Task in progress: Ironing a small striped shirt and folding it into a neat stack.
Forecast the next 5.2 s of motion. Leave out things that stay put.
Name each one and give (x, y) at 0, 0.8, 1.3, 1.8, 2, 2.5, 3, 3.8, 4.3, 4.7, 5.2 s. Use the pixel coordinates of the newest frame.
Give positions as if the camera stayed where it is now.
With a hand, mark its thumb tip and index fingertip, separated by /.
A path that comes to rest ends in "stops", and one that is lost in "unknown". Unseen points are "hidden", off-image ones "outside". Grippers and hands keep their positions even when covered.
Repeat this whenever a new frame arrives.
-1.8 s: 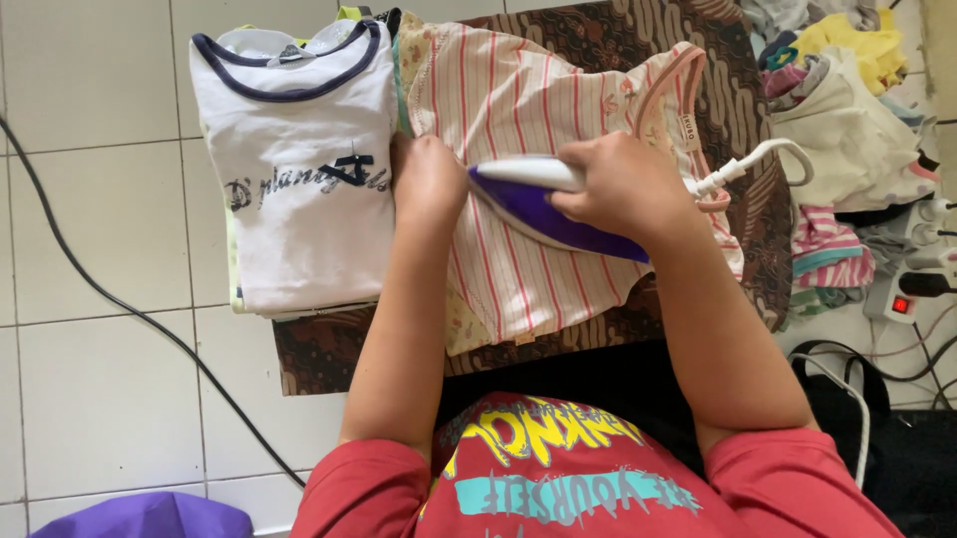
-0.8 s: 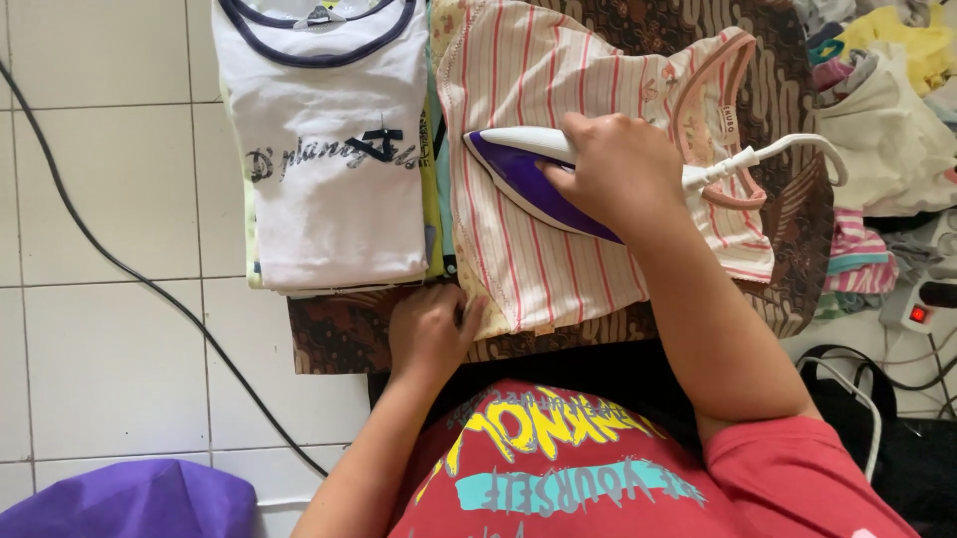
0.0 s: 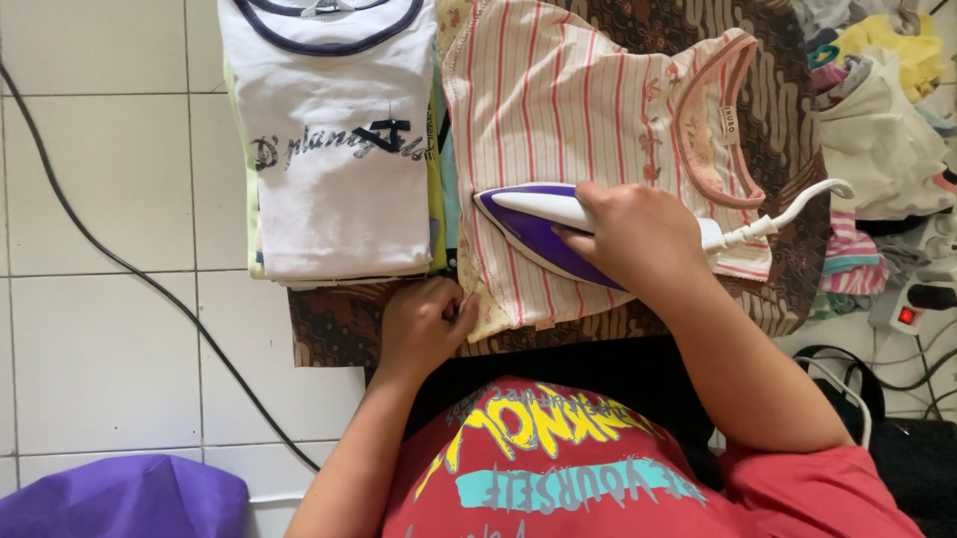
purple and white iron: (586, 235) (622, 248) (605, 260) (601, 275) (597, 275) (667, 204) (633, 200) (585, 208) (588, 216) (666, 296) (843, 130)
left hand: (476, 294)/(457, 310) (476, 296)/(451, 313) (458, 295)/(449, 290) (442, 297)/(447, 291) (445, 294)/(450, 290) (455, 291)/(460, 291) (454, 293)/(459, 289) (455, 294)/(462, 288) (452, 292)/(459, 292) (452, 296)/(458, 285) (563, 309)/(564, 301)
right hand: (573, 243)/(595, 218) (599, 263)/(620, 245) (568, 279)/(597, 264) (550, 306)/(581, 282) (552, 319)/(574, 288) (631, 166)/(686, 181) (590, 174)/(641, 175) (541, 187)/(591, 187) (538, 205)/(575, 201) (623, 296)/(654, 284) (896, 114)/(868, 163)

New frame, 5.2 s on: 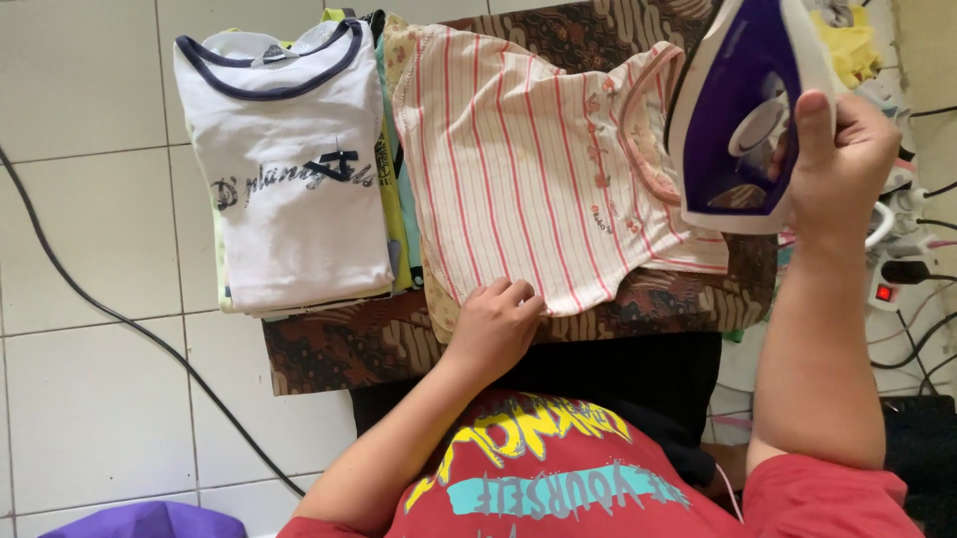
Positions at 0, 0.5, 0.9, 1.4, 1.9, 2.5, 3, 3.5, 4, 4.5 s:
purple and white iron: (751, 120) (770, 70) (756, 57) stops
small pink-striped shirt: (541, 176) (489, 199) (490, 195) (484, 187) (489, 179) (492, 186) (573, 191) (502, 210) (513, 222) (498, 211)
left hand: (535, 312)/(535, 304) (398, 312)/(376, 309) (436, 330)/(437, 310) (453, 320)/(446, 300) (498, 301)/(502, 293) (412, 285)/(408, 279) (473, 303)/(476, 281) (357, 297)/(369, 296) (476, 325)/(448, 234) (464, 268)/(458, 261)
right hand: (814, 100)/(803, 148) (863, 64)/(819, 99) (814, 81)/(785, 74) (775, 162)/(804, 150) (477, 342)/(489, 313) (520, 334)/(519, 318) (803, 192)/(814, 200) (606, 308)/(615, 226) (611, 215)/(617, 198) (573, 245)/(576, 221)

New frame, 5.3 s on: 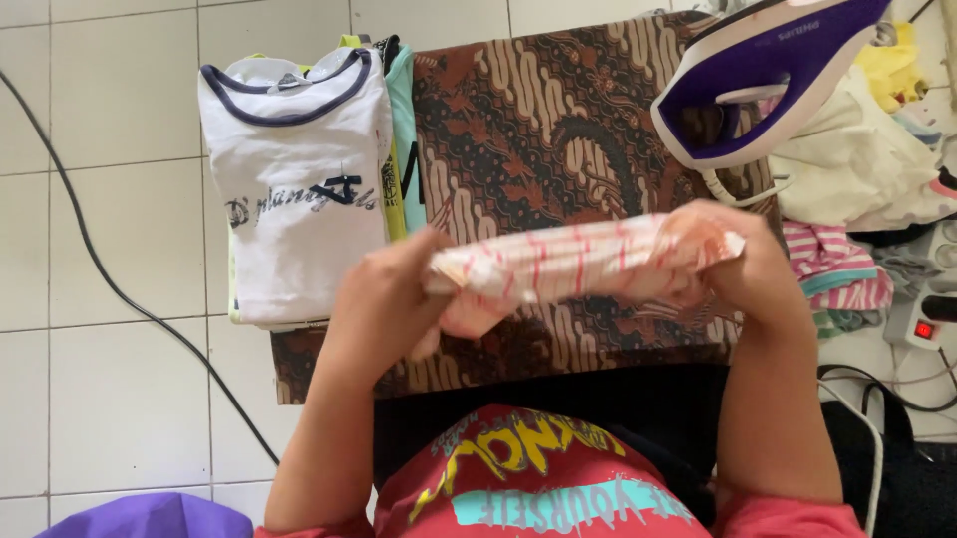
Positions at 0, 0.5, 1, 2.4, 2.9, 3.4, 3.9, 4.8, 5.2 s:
small pink-striped shirt: (576, 266) (545, 207) (543, 215) (567, 290) (587, 228) (564, 186) (593, 215) (556, 194) (563, 200)
left hand: (448, 288)/(441, 257) (445, 326)/(452, 300) (424, 358)/(435, 332) (477, 335)/(471, 296) (426, 195)/(410, 171) (493, 269)/(482, 235) (444, 242)/(440, 234) (504, 323)/(472, 284) (476, 317)/(472, 290)
right hand: (680, 248)/(673, 247) (695, 277)/(691, 249) (689, 291)/(682, 266) (658, 301)/(658, 284) (766, 168)/(723, 160) (636, 294)/(671, 253) (771, 222)/(764, 209) (669, 251)/(662, 195) (716, 255)/(710, 236)

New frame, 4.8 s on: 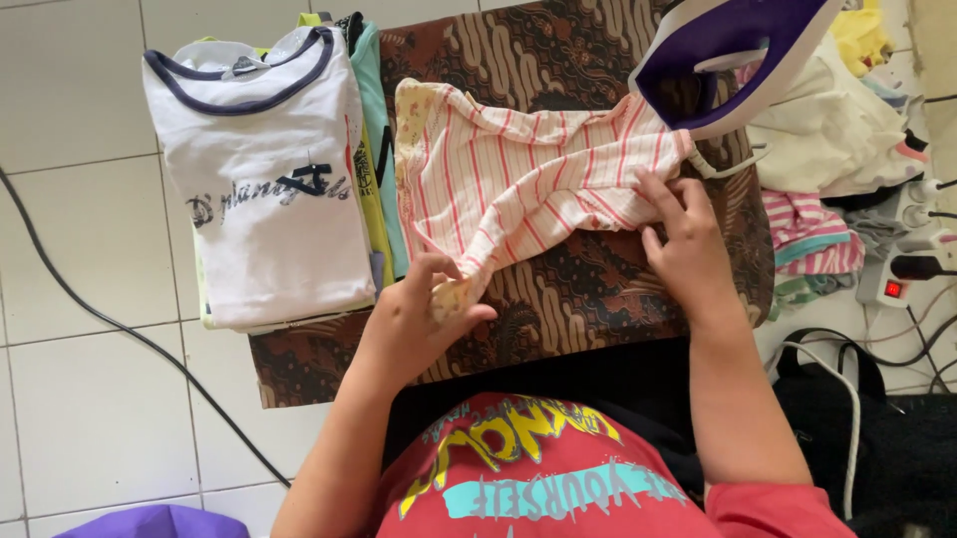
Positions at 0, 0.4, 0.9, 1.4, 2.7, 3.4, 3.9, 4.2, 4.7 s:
small pink-striped shirt: (531, 179) (539, 185) (553, 232) (533, 225) (537, 110) (524, 230) (520, 197) stops
left hand: (487, 315)/(451, 277) (458, 311)/(452, 284) (472, 337)/(447, 271) (444, 297)/(445, 277) (422, 241)/(399, 198) (409, 399)/(416, 385) (413, 311)/(359, 270) (400, 353)/(355, 315) (389, 341)/(388, 332)
right hand: (649, 230)/(639, 174) (695, 232)/(688, 213) (722, 236)/(714, 239) (645, 274)/(638, 256) (721, 121)/(729, 93) (721, 310)/(700, 290) (706, 197)/(709, 167) (702, 224)/(691, 219) (686, 248)/(680, 248)

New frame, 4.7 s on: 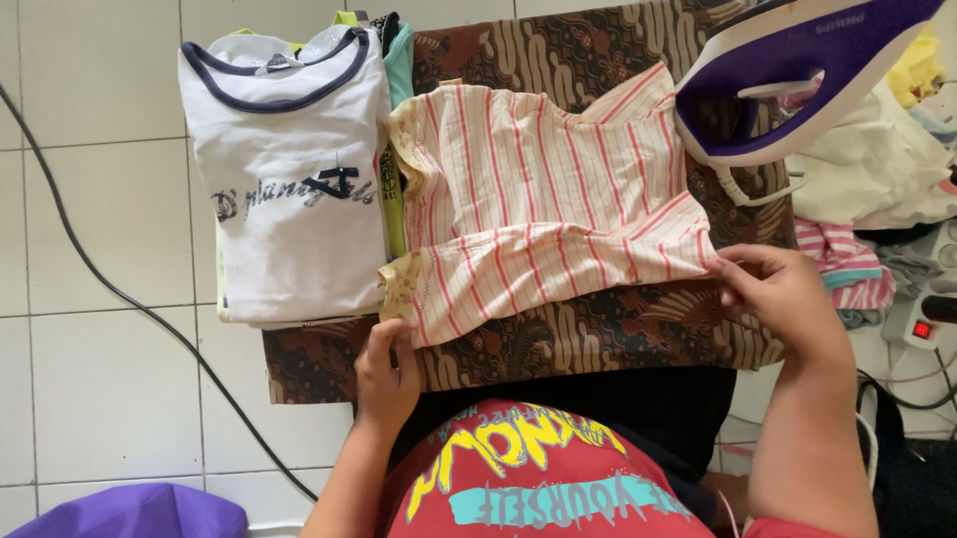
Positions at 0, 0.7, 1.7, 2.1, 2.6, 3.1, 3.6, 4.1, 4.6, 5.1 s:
purple and white iron: (796, 84) (796, 84) (796, 84) (796, 84) (796, 84) (796, 84) (796, 84) (796, 84) (799, 44) (771, 27)
small pink-striped shirt: (546, 206) (548, 211) (550, 218) (551, 214) (552, 212) (550, 211) (550, 214) (569, 234) stops
left hand: (405, 338)/(405, 329) (399, 336)/(407, 313) (406, 341)/(410, 319) (412, 351)/(413, 318) (403, 340)/(408, 322) (483, 340)/(487, 298) (471, 337)/(495, 304) (488, 254)/(482, 222) (444, 143)/(456, 96) (435, 138)/(438, 101)
right hand: (718, 267)/(711, 266) (727, 286)/(728, 285) (716, 292)/(726, 294) (718, 285)/(728, 277) (733, 255)/(735, 258) (732, 271)/(743, 272) (725, 289)/(736, 288) (802, 203)/(857, 163) (765, 114)/(799, 82) (773, 122)/(815, 116)

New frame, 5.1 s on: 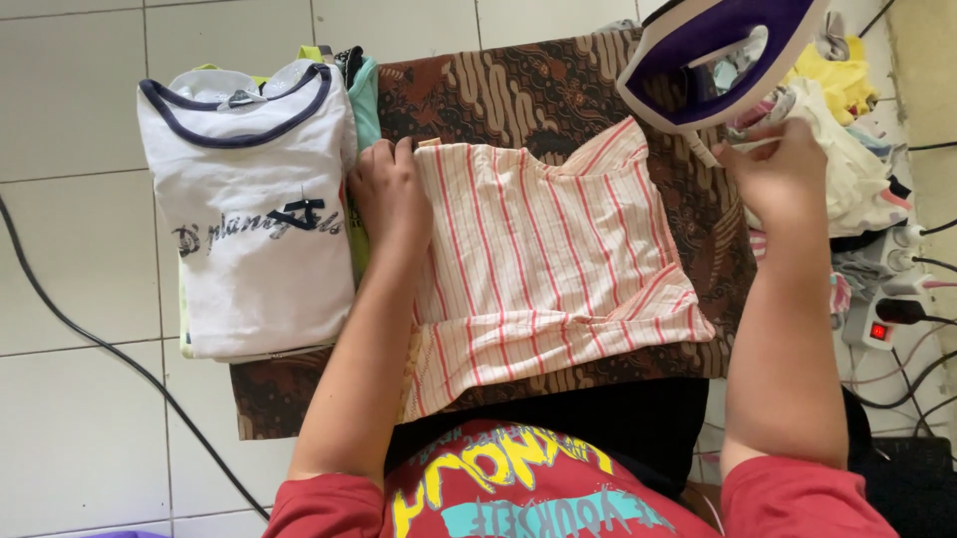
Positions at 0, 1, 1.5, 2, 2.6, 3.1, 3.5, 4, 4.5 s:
small pink-striped shirt: (546, 262) (548, 292) (545, 287) (555, 283) (564, 271) stops
left hand: (403, 177)/(405, 141) (445, 287)/(453, 277) (435, 313)/(439, 288) (443, 315)/(460, 287) (425, 230)/(424, 223) (455, 304)/(460, 279) (439, 286)/(445, 279) (437, 298)/(445, 290) (439, 305)/(449, 296)
right hand: (721, 151)/(758, 144) (687, 225)/(683, 216) (652, 205)/(658, 172) (687, 182)/(697, 172) (706, 174)/(718, 164) (726, 211)/(730, 207) (656, 247)/(657, 240) (548, 282)/(554, 256) (565, 263)/(567, 254)

